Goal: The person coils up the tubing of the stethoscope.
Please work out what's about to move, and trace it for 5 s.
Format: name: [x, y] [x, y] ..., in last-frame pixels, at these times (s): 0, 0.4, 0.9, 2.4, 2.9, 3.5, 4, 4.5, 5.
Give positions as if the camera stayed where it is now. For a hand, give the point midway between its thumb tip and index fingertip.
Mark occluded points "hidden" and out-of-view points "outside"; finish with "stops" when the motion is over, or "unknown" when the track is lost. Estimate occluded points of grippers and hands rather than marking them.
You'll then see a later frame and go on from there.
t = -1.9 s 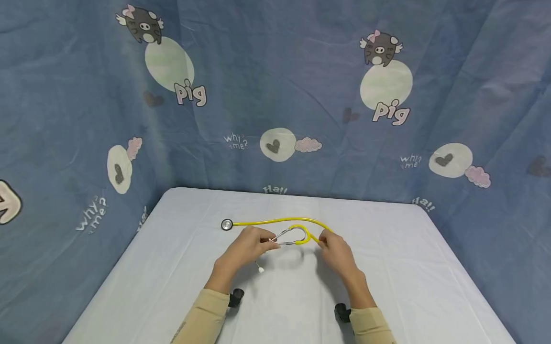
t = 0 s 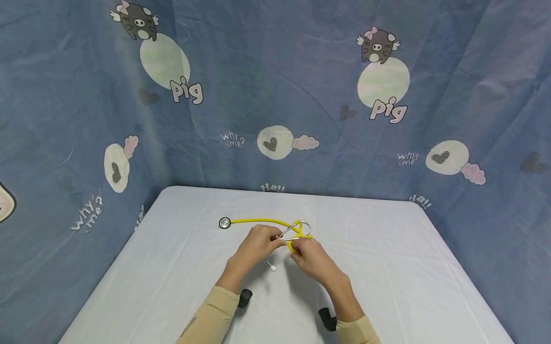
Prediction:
yellow stethoscope: [292, 233] [292, 236] [294, 242] [298, 248] [299, 249] [301, 249] [300, 247] [297, 242] [296, 240]
left hand: [273, 243] [275, 246] [278, 252] [284, 260] [287, 258] [290, 256] [288, 253] [286, 248] [285, 244]
right hand: [287, 255] [287, 250] [285, 246] [286, 236] [292, 235] [293, 236] [291, 237] [290, 239] [289, 245]

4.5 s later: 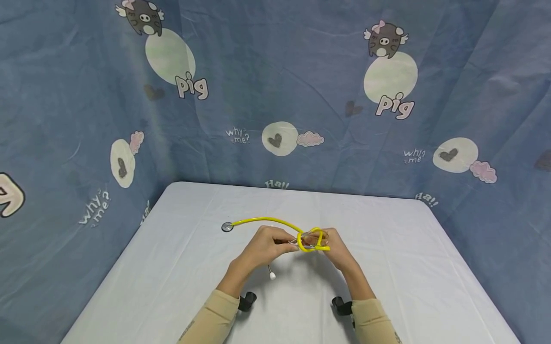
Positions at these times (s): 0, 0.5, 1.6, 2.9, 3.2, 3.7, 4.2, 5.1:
left hand: [290, 245] [289, 241] [284, 234] [282, 233] [281, 234] [279, 238] [282, 244] [291, 252]
right hand: [294, 236] [293, 242] [291, 251] [293, 257] [294, 255] [295, 254] [293, 245] [296, 233]

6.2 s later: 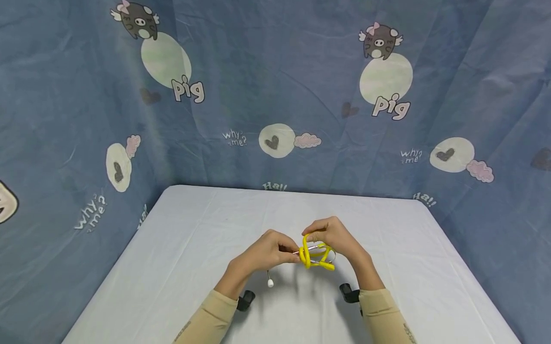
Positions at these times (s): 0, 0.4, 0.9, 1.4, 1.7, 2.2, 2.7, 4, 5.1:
yellow stethoscope: [308, 254] [310, 250] [308, 243] [305, 237] [305, 237] [304, 237] [300, 235] [299, 237] [304, 251]
left hand: [294, 259] [296, 253] [294, 244] [292, 239] [292, 237] [288, 237] [284, 234] [283, 239] [287, 254]
right hand: [295, 235] [297, 235] [297, 234] [298, 240] [299, 244] [297, 246] [295, 250] [303, 252] [295, 237]

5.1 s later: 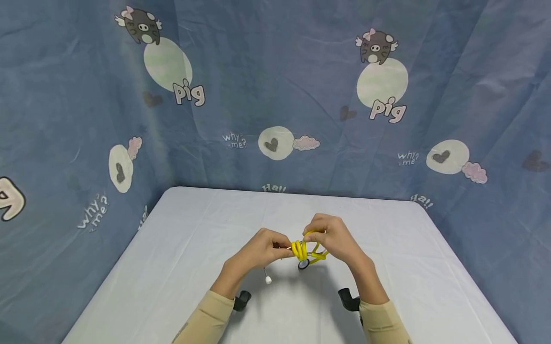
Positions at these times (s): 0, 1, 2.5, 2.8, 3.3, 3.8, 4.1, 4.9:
yellow stethoscope: [303, 250] [307, 254] [303, 238] [302, 238] [302, 239] [299, 237] stops
left hand: [286, 253] [291, 256] [287, 240] [285, 240] [285, 239] [281, 238] [279, 236] [277, 240]
right hand: [294, 237] [298, 237] [294, 242] [293, 245] [296, 248] [295, 251] [294, 254] [300, 265]

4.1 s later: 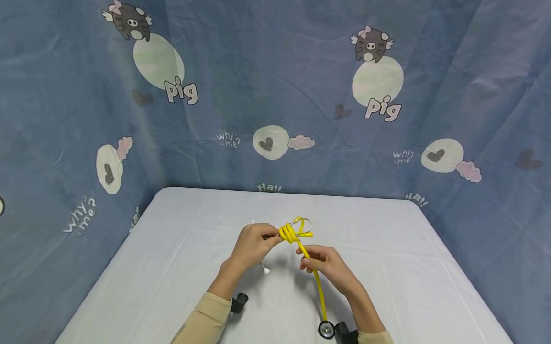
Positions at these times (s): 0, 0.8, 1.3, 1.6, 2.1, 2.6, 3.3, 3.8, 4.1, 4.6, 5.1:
yellow stethoscope: [293, 235] [290, 238] [292, 245] [293, 246] [294, 247] [298, 250] [303, 252] [297, 238] [297, 238] [291, 232] [289, 236]
left hand: [275, 237] [273, 242] [274, 249] [274, 251] [277, 252] [281, 255] [286, 255] [281, 242] [280, 242] [274, 238] [273, 242]
right hand: [290, 255] [296, 267] [294, 253] [292, 243] [290, 231] [292, 231] [296, 235] [294, 238] [293, 242] [291, 249] [292, 253]

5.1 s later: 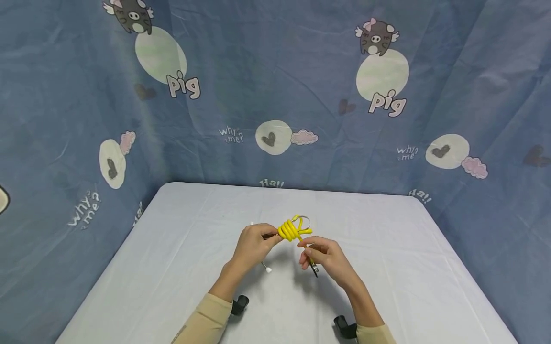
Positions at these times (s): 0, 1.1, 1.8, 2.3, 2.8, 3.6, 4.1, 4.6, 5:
yellow stethoscope: [291, 231] [299, 233] [303, 231] [299, 231] [301, 233] [304, 235] stops
left hand: [275, 237] [283, 241] [285, 238] [283, 239] [284, 240] stops
right hand: [294, 248] [300, 233] [304, 227] [300, 223] [300, 217] [303, 222] [305, 221] [308, 219] [307, 224]

